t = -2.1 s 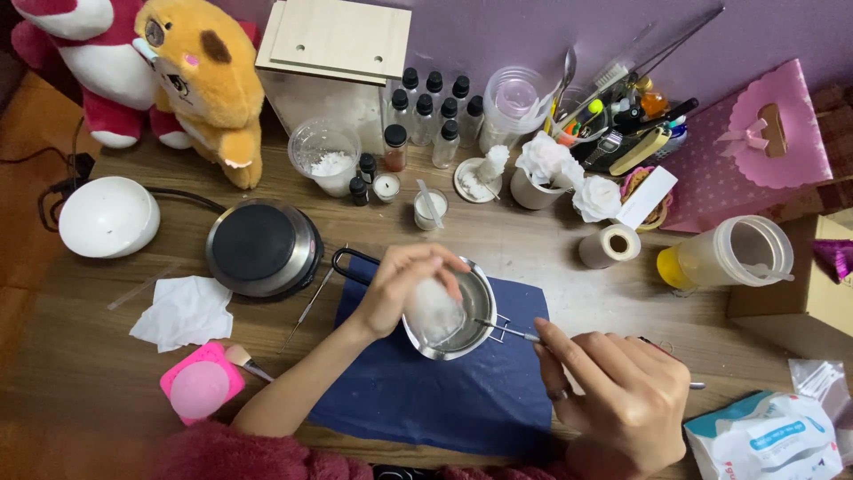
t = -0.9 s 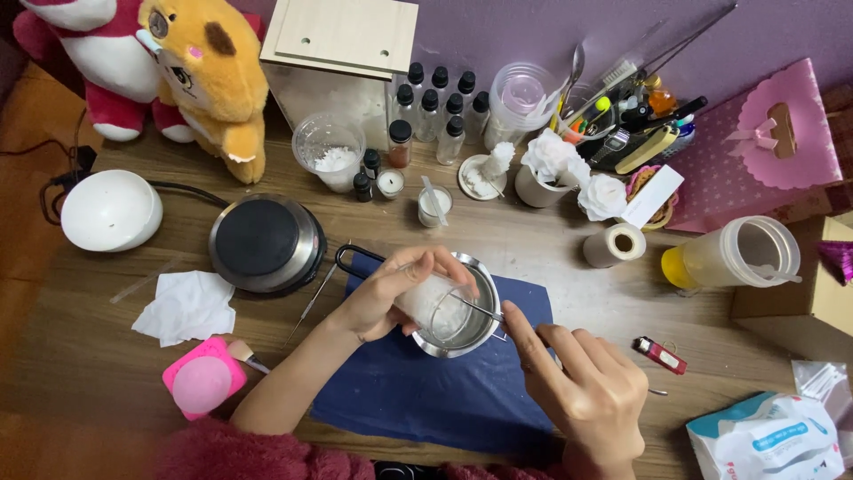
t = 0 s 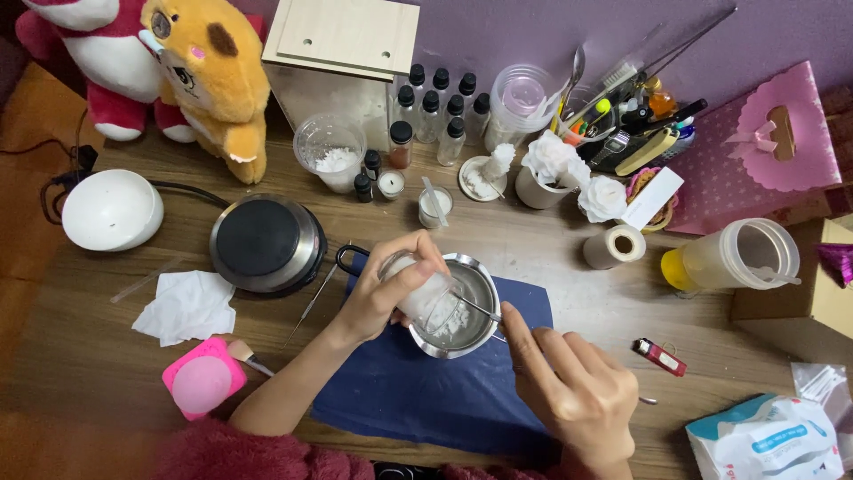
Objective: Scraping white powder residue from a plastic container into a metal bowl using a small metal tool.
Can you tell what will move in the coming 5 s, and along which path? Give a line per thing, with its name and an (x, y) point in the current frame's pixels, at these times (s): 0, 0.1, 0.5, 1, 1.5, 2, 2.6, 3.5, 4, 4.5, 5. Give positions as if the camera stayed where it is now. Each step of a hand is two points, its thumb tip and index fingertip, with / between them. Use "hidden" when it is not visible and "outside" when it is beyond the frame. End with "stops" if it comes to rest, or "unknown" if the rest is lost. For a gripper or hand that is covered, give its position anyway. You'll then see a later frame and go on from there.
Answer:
small clear container with white residue: (421, 291) (419, 290) (419, 300) (423, 304) (423, 301) (421, 299) (412, 291) (403, 286) (397, 279) (390, 277) (395, 282)
thin metal spatula: (546, 344) (544, 347) (544, 361) (543, 363) (536, 360) (525, 347) (512, 331) (477, 300) (492, 308) (562, 321) (561, 310)
left hand: (434, 266)/(441, 277) (432, 265)/(437, 279) (437, 270)/(432, 288) (441, 273)/(432, 292) (440, 273)/(432, 290) (430, 266)/(429, 282) (421, 258)/(416, 277) (404, 254)/(416, 263) (389, 240)/(409, 255) (382, 238)/(397, 258) (387, 239)/(404, 262)
right hand: (532, 330)/(505, 306) (526, 335)/(503, 310) (524, 344)/(500, 322) (511, 340)/(494, 325) (496, 326)/(489, 322) (496, 328)/(481, 317) (492, 313)/(472, 306) (453, 294)/(448, 296) (466, 303)/(463, 301) (537, 334)/(495, 300) (474, 319)/(527, 327)

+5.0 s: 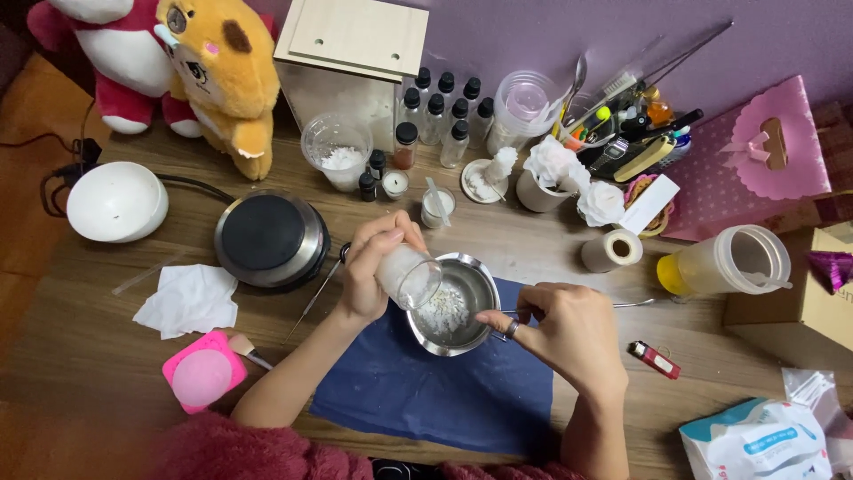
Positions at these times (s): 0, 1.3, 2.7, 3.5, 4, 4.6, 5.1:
small clear container with white residue: (407, 276) (409, 282) (412, 292) (426, 299) (428, 303) (400, 234) (441, 327)
thin metal spatula: (566, 308) (516, 338) (514, 366) (514, 370) (513, 373) (448, 295) (540, 309)
left hand: (400, 233)/(416, 257) (404, 244)/(422, 260) (405, 242)/(420, 270) (420, 252)/(429, 280) (422, 255)/(431, 285) (397, 209)/(401, 218) (461, 279)/(469, 276)
right hand: (481, 316)/(532, 324) (495, 325)/(489, 309) (532, 372)/(487, 325) (491, 344)/(486, 327) (487, 343)/(479, 325) (471, 308)/(450, 291) (557, 311)/(514, 291)

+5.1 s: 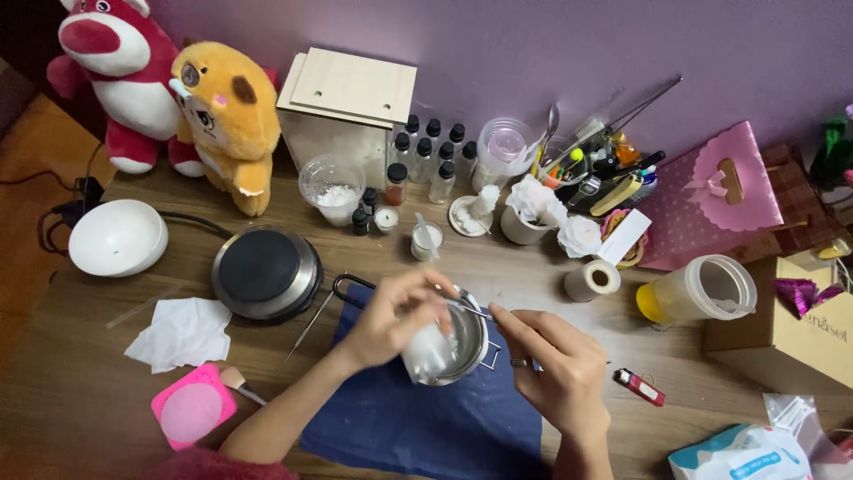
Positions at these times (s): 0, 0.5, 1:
small clear container with white residue: (426, 347) (433, 364) (418, 316)
thin metal spatula: (517, 328) (529, 330) (527, 342)
left hand: (444, 301)/(452, 299) (455, 319)/(460, 337) (419, 261)/(451, 272)
right hand: (533, 331)/(493, 311) (524, 326)/(504, 312) (521, 336)/(517, 334)

